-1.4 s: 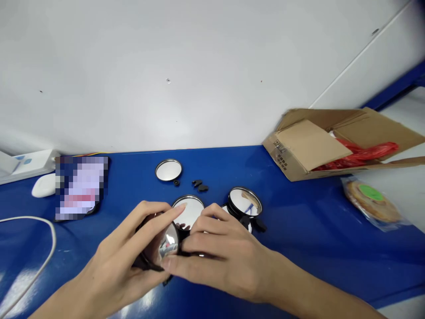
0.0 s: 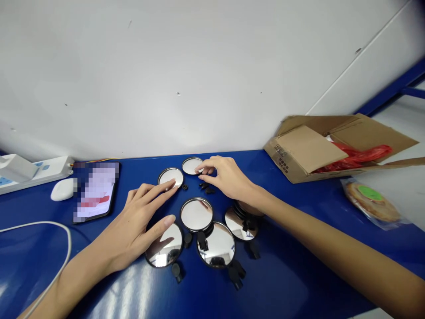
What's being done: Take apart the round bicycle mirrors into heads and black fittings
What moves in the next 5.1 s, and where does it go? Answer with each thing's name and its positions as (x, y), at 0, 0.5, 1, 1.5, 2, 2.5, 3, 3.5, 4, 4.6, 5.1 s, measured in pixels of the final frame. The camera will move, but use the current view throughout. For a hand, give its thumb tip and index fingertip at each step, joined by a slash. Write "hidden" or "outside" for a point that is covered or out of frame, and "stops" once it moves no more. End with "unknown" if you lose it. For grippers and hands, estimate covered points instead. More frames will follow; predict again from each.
round black-rimmed mirror head: (250, 206) (250, 206) (249, 199) (182, 226) (169, 199) (157, 232) (154, 263) (144, 213) (154, 207) (171, 217) (182, 190)
small black plastic fitting: hidden hidden hidden hidden (198, 210) (184, 233) (202, 205) (215, 184) (212, 189) hidden hidden
left hand: (170, 213)/(181, 187) (171, 216)/(181, 186) (164, 210)/(178, 186) (182, 241)/(180, 223) (170, 217)/(170, 204) (178, 230)/(166, 212) (157, 309)/(159, 265) (173, 211)/(150, 203) (161, 202)/(155, 183) (182, 218)/(170, 188) (173, 213)/(163, 178)
right hand: (202, 175)/(195, 172) (222, 174)/(213, 166) (236, 201)/(237, 190) (178, 245)/(160, 228) (188, 215)/(199, 210) (183, 238)/(189, 233) (183, 310)/(186, 305) (212, 184)/(210, 184) (215, 193)/(207, 192) (197, 209)/(186, 198) (203, 193)/(202, 195)

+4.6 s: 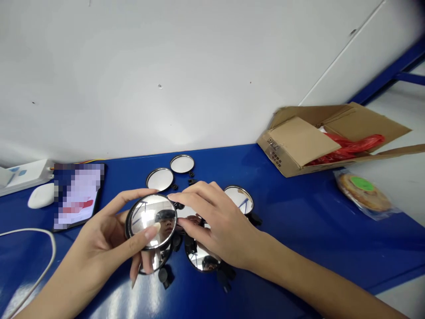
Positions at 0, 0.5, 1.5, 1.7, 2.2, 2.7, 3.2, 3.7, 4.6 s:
round black-rimmed mirror head: (152, 222) (164, 192) (186, 168) (192, 165) (209, 161) (210, 162) (208, 165) (206, 163) (209, 159)
left hand: (164, 223)/(156, 189) (155, 217)/(148, 179) (151, 204)/(146, 187) (150, 204)/(142, 192) (148, 204)/(143, 195) (151, 205)/(147, 197) (154, 206)/(150, 199) (153, 209)/(150, 200) (156, 215)/(153, 204)
right hand: (182, 211)/(170, 200) (188, 194)/(188, 196) (202, 178)/(202, 181) (206, 176)/(206, 181) (213, 170)/(218, 176) (213, 168)/(219, 176) (208, 177)/(213, 181) (210, 175)/(204, 178) (211, 176)/(202, 174)

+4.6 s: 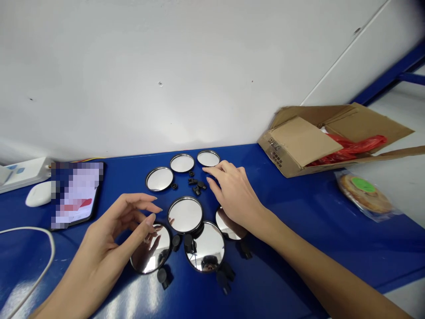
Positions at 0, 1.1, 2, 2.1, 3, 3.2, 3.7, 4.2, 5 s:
left hand: (155, 215)/(152, 203) (159, 225)/(157, 209) (164, 228)/(162, 214) (165, 229)/(164, 216) (167, 235)/(170, 221) (167, 235)/(172, 222) stops
right hand: (211, 176)/(202, 174) (208, 179)/(201, 177) (203, 187)/(201, 185) (202, 188)/(201, 185) (200, 193)/(201, 185) (200, 194)/(201, 184) (200, 194)/(200, 182) stops

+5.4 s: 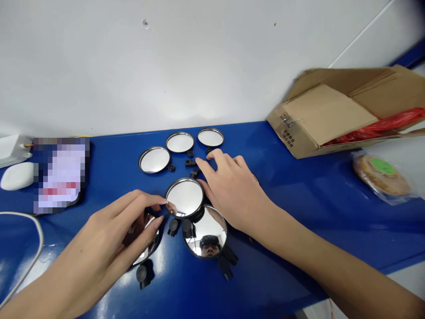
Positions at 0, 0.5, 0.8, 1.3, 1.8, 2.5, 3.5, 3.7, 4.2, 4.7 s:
round black-rimmed mirror head: (184, 198) (184, 198) (184, 198) (184, 198) (184, 198) (183, 198) (178, 202) (176, 207) stops
small black plastic fitting: (188, 229) (188, 229) (188, 229) (188, 229) (188, 229) (187, 228) (184, 233) (181, 238) stops
right hand: (202, 175)/(198, 160) (203, 176)/(200, 162) (202, 176)/(200, 163) (202, 177)/(200, 163) (209, 169)/(200, 165) (190, 182)/(193, 183) (187, 188)/(181, 180) (184, 192)/(178, 182) (185, 192)/(179, 186) (185, 191)/(185, 199)

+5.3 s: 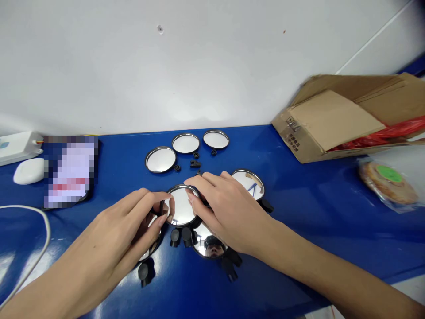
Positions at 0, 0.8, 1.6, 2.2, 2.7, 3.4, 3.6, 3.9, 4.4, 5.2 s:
round black-rimmed mirror head: (181, 206) (181, 206) (181, 206) (181, 211) (180, 218) (181, 210) (164, 224) (148, 203) (139, 220) (130, 194)
round mirror with black fitting: (143, 237) (143, 237) (143, 237) (140, 238) (135, 241) stops
small black plastic fitting: (187, 236) (187, 236) (187, 236) (195, 239) (192, 243) (196, 235) (196, 249) hidden hidden (218, 159)
left hand: (166, 221)/(171, 211) (165, 221)/(174, 206) (166, 220)/(174, 205) (166, 221)/(175, 205) (168, 218)/(173, 215) (162, 212)/(164, 192) (159, 220)/(160, 187) (153, 206)/(146, 207) (162, 229)/(149, 218) (144, 186)/(140, 187)
right hand: (190, 192)/(189, 197) (191, 192)/(189, 196) (190, 192)/(188, 197) (191, 191)/(188, 195) (162, 262)/(172, 203) (179, 226)/(172, 195) (175, 239)/(159, 209) (166, 222)/(180, 198) (181, 212)/(181, 220) (212, 159)/(210, 160)

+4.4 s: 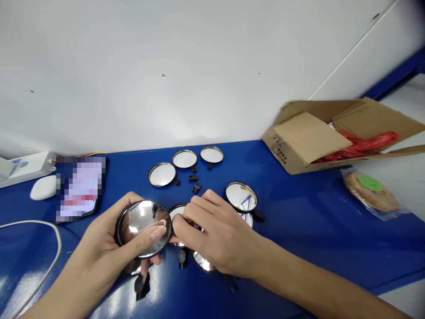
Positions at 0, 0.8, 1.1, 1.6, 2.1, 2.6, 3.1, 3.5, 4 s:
round black-rimmed mirror head: (144, 229) (137, 206) (138, 200) (141, 196) (161, 205) (159, 202) (208, 147) (215, 153) (215, 153)
small black plastic fitting: hidden (214, 173) (214, 179) hidden hidden hidden (203, 180) stops
left hand: (164, 237)/(153, 228) (150, 199)/(145, 199) (152, 199)/(146, 183) (153, 199)/(142, 175) (169, 219)/(159, 178) (157, 219)/(154, 173) (154, 200)/(149, 177) (157, 200)/(149, 184) (157, 201)/(150, 186)
right hand: (181, 221)/(181, 230) (208, 173)/(206, 174) (209, 178)/(204, 178) (205, 192)/(205, 195) (181, 210)/(178, 207) (184, 207)/(187, 205) (215, 159)/(220, 167) (217, 159)/(224, 169) (215, 161)/(224, 170)

